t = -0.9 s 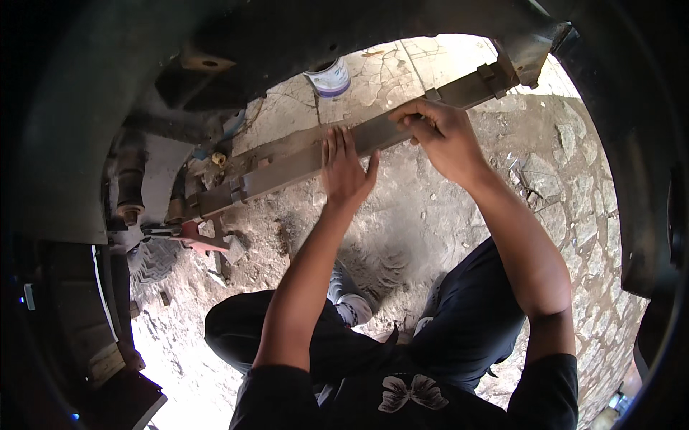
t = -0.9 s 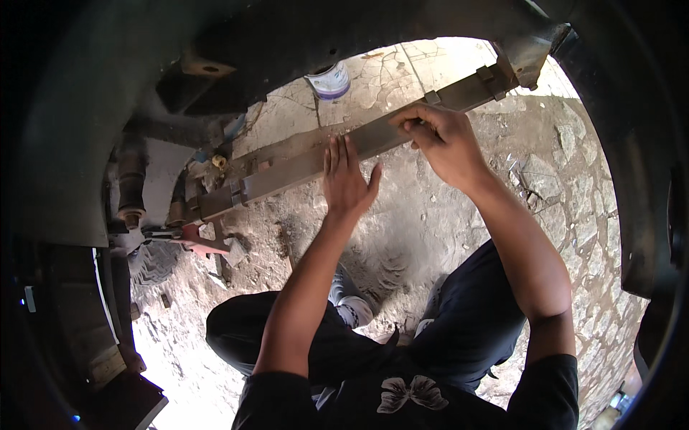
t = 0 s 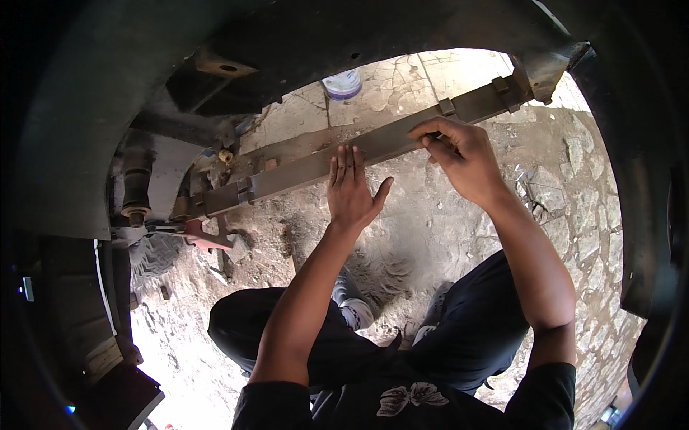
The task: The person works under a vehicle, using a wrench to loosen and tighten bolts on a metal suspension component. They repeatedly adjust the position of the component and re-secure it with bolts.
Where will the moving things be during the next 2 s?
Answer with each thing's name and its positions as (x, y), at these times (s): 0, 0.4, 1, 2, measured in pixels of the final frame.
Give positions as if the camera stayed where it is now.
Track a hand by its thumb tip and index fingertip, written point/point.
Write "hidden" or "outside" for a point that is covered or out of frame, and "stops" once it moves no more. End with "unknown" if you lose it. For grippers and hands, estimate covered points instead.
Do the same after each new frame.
left hand: (387, 174)/(353, 143) (389, 180)/(355, 145) (381, 159)/(345, 129) (392, 180)/(360, 141)
right hand: (426, 139)/(414, 133) (418, 141)/(412, 138) (410, 148)/(403, 140) (414, 148)/(406, 139)

